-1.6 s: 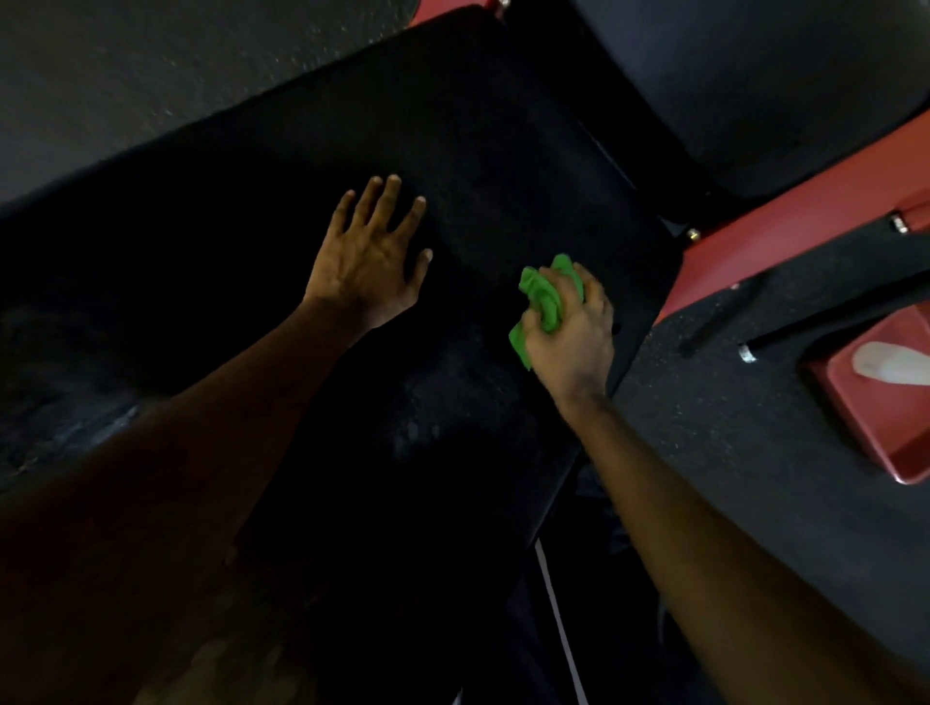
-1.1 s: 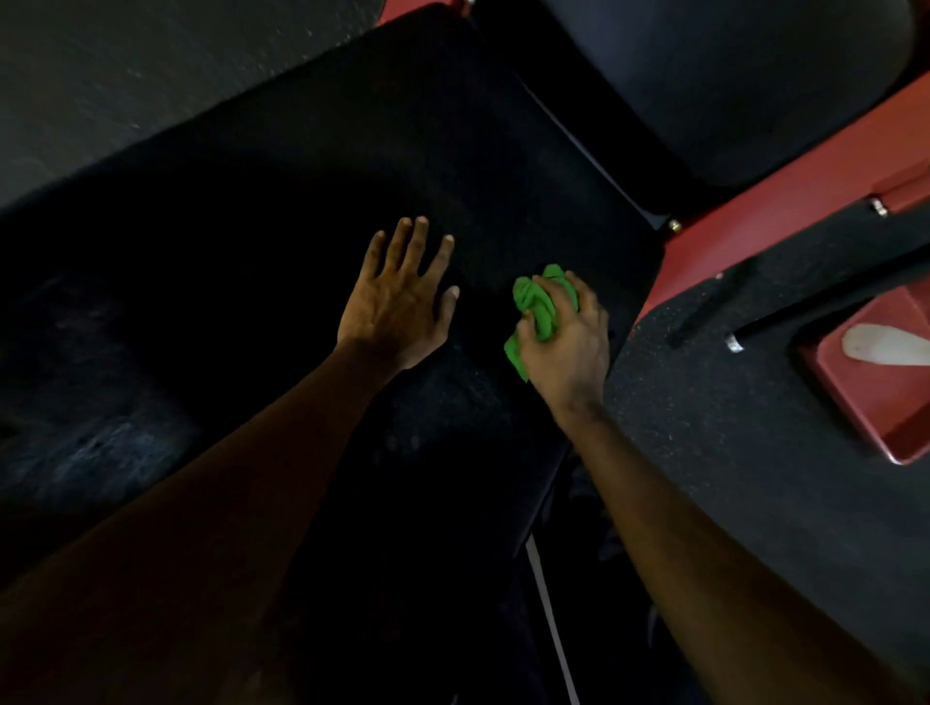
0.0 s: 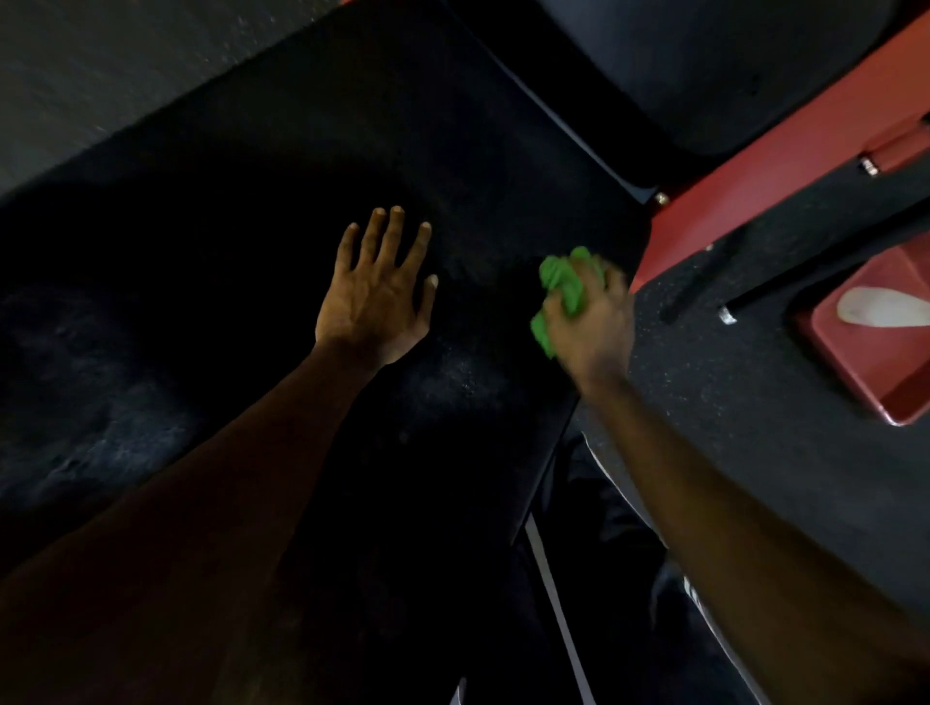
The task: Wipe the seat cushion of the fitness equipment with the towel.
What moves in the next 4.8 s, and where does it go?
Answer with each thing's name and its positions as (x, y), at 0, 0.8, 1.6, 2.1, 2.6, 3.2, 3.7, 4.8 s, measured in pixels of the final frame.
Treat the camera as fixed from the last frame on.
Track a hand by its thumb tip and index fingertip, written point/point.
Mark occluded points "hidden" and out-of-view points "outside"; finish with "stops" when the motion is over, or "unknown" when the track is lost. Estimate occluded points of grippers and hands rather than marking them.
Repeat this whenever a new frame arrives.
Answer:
green towel: (564, 294) (573, 265) (535, 291) (524, 259) (579, 202) (567, 249) (586, 190) (621, 217)
left hand: (429, 274)/(415, 216) (487, 286)/(477, 232) (488, 283)/(476, 229) (488, 285)/(477, 229) (490, 284)/(476, 227) (524, 239)/(511, 198) (522, 234)/(518, 187) (527, 229)/(521, 182)
right hand: (559, 292)/(578, 254) (559, 284)/(578, 246) (531, 295)/(536, 253) (518, 266)/(517, 228) (571, 211)/(585, 185) (546, 260)/(563, 211) (575, 193)/(590, 167) (614, 209)/(619, 191)

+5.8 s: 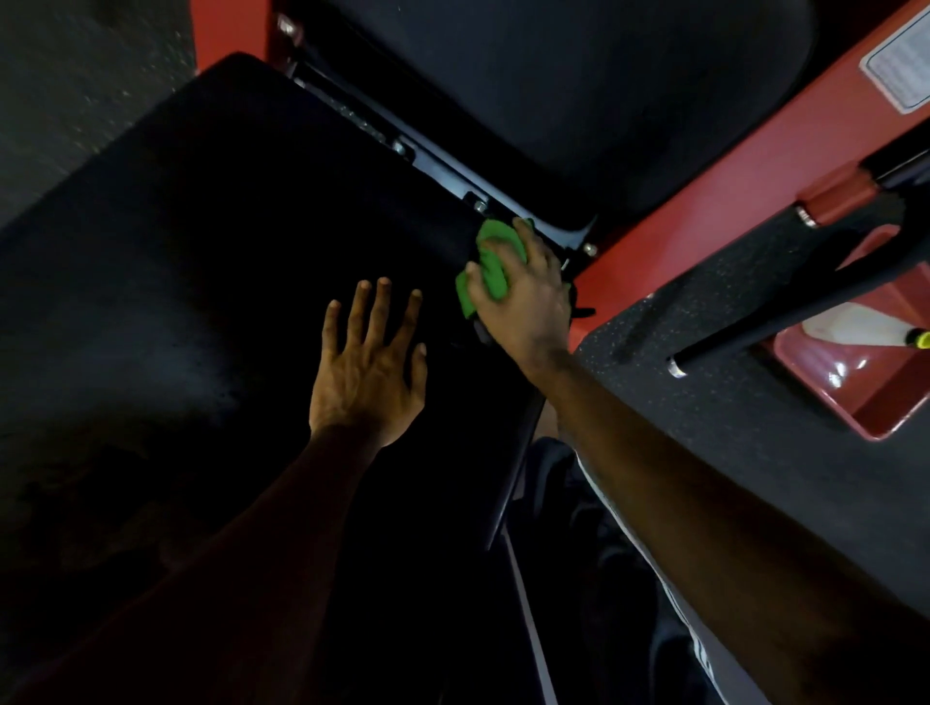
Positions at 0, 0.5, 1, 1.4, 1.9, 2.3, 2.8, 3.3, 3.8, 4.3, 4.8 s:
green towel: (493, 265) (464, 233) (487, 257) (387, 318) (381, 322) (413, 243) (436, 218) (443, 235) (419, 186) (379, 240) (302, 137)
left hand: (416, 343)/(403, 287) (417, 344)/(405, 289) (345, 310)/(332, 252) (286, 292)/(270, 229) (287, 289)/(268, 224) (287, 291)/(267, 222) (285, 291)/(264, 222) (287, 291)/(266, 222) (289, 290)/(265, 222) (163, 250)/(119, 182) (152, 251)/(93, 177)
right hand: (482, 265)/(496, 243) (444, 248)/(460, 208) (471, 265)/(486, 231) (368, 319)/(386, 261) (341, 354)/(366, 292) (374, 245)/(412, 218) (391, 209)/(432, 195) (417, 236)/(453, 214) (389, 189)/(424, 171) (351, 247)/(371, 212) (270, 129)/(298, 109)

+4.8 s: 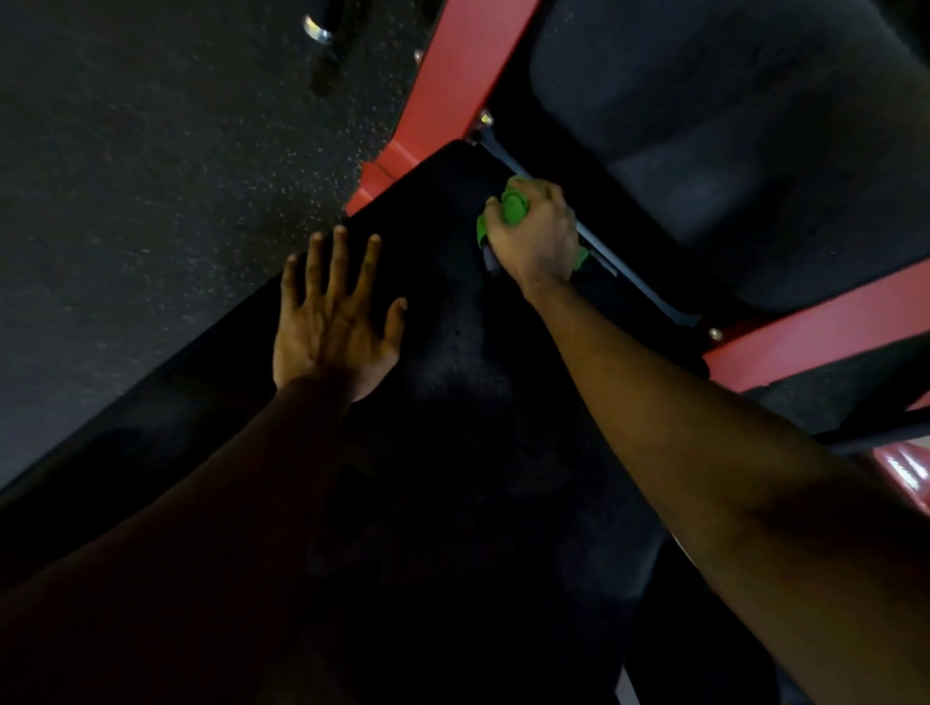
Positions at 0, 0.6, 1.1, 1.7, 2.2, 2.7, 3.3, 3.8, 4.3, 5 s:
green towel: (510, 217) (448, 166) (428, 158) (422, 158) (437, 187) (443, 162) (437, 158) (458, 256) (499, 407) (473, 455)
right hand: (492, 209)/(507, 192) (428, 164)/(441, 143) (408, 158)/(415, 141) (405, 159)/(408, 143) (425, 198)/(425, 171) (425, 159)/(433, 147) (424, 156)/(429, 136) (443, 252)/(439, 223) (483, 418)/(477, 377) (463, 459)/(450, 419)

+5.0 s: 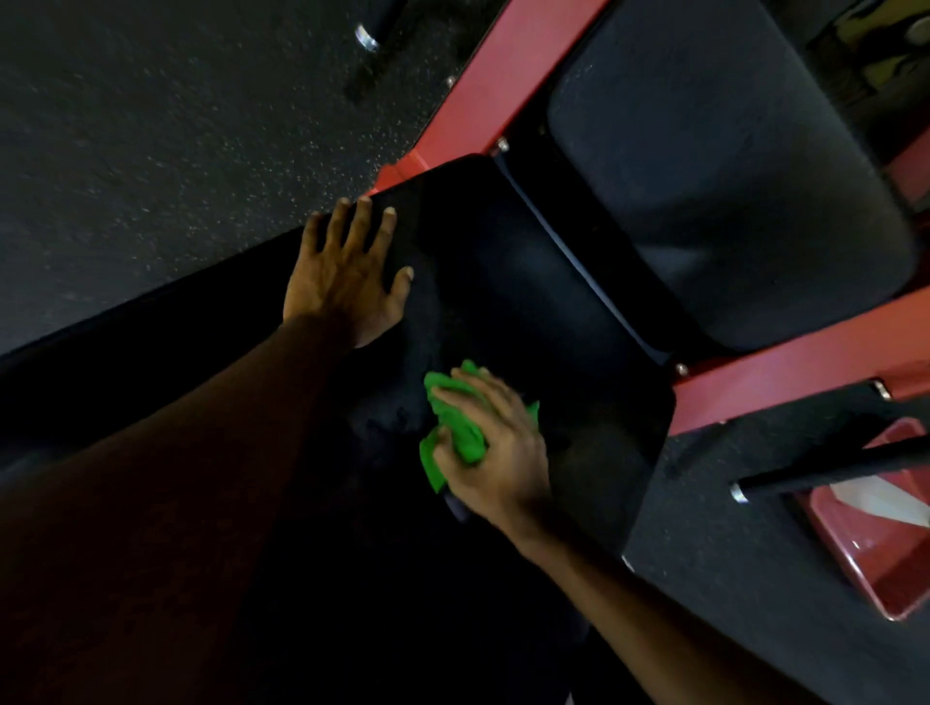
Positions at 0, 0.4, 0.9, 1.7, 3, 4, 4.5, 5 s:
green towel: (461, 424) (484, 413) (483, 323) (470, 473) (570, 474) (374, 366) (354, 347) (337, 182)
left hand: (400, 269)/(377, 211) (314, 317)/(298, 251) (314, 309)/(300, 244) (313, 308)/(296, 239) (378, 391)/(369, 323) (285, 378)/(258, 303) (281, 367)/(246, 290) (286, 364)/(245, 284)
right hand: (450, 427)/(442, 387) (459, 429)/(463, 387) (469, 323)/(479, 298) (460, 476)/(460, 436) (563, 464)/(569, 436) (367, 353)/(367, 316) (343, 356)/(344, 310) (314, 196)/(321, 176)

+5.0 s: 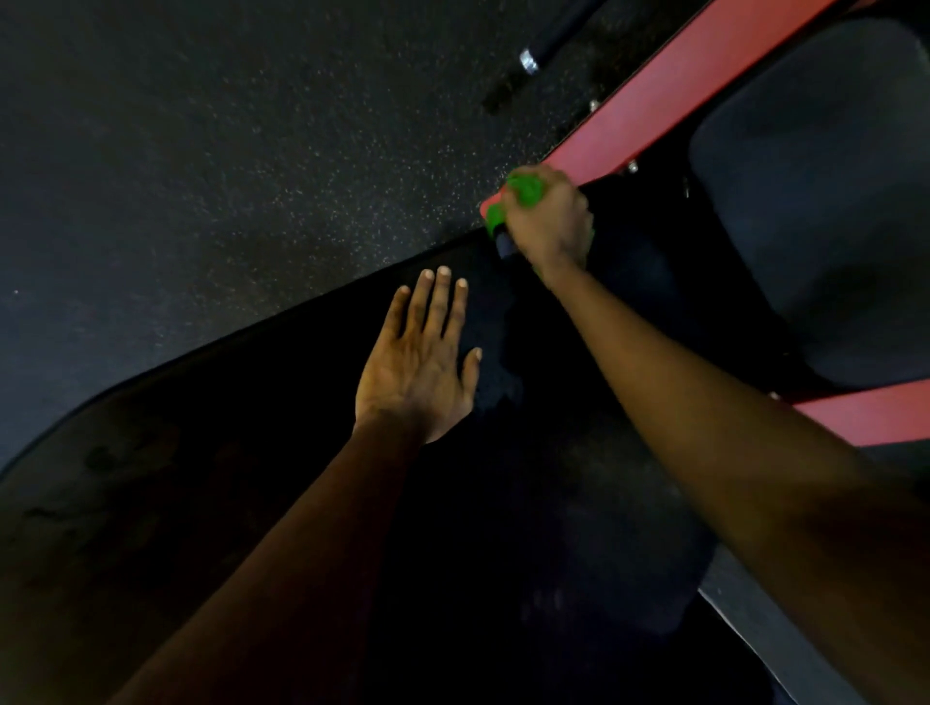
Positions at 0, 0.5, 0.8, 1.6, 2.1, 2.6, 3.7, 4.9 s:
green towel: (522, 196) (539, 203) (525, 233) (478, 328) (447, 369) (428, 272) (402, 274) (434, 441)
left hand: (477, 344)/(453, 276) (475, 344)/(450, 274) (475, 344)/(451, 276) (406, 376)/(380, 307) (391, 367)/(377, 297) (335, 390)/(309, 311) stops
right hand: (502, 207)/(506, 189) (525, 201)/(537, 190) (513, 224)/(522, 208) (458, 331)/(468, 295) (425, 381)/(432, 335) (395, 277)/(409, 254) (378, 281)/(391, 253) (406, 444)/(438, 407)

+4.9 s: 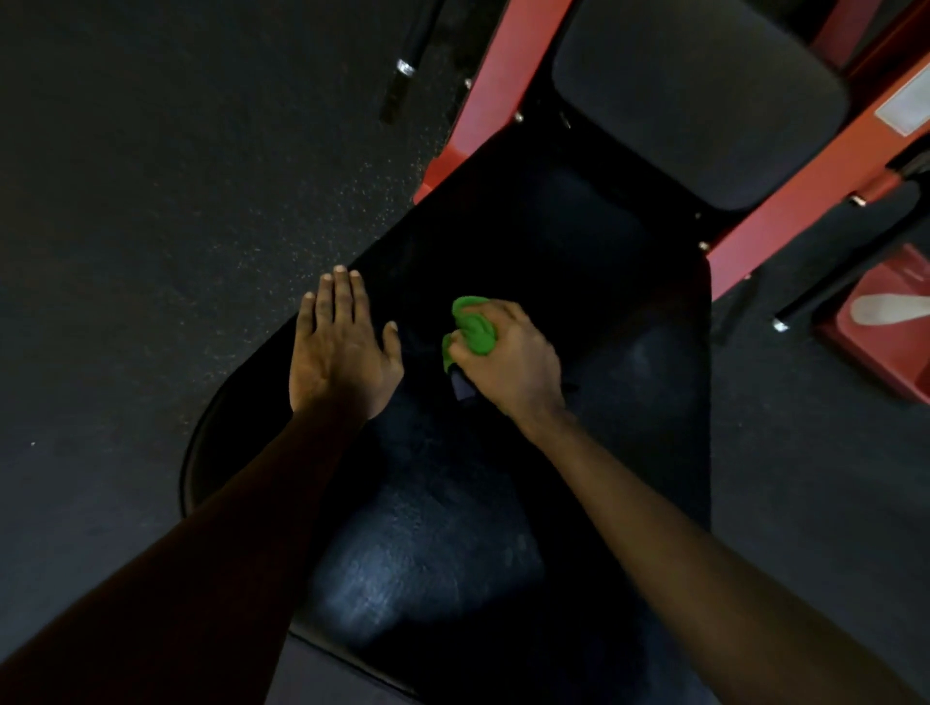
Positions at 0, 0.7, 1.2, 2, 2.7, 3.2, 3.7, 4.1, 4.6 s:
green towel: (474, 331) (453, 344) (370, 345) (355, 235) (296, 372) (431, 347) (299, 321) (261, 395) (220, 544)
left hand: (386, 323)/(343, 273) (374, 331)/(352, 274) (304, 354)/(304, 298) (253, 403)/(249, 340) (229, 458)/(230, 386) (257, 459)/(250, 388) (201, 448)/(221, 378) (170, 449)/(219, 379) (221, 453)/(271, 393)
right hand: (455, 340)/(465, 309) (437, 338)/(448, 311) (347, 349)/(362, 318) (330, 233)/(354, 224) (280, 382)/(288, 344) (404, 351)/(424, 328) (268, 340)/(280, 311) (237, 415)/(242, 372) (193, 545)/(206, 498)

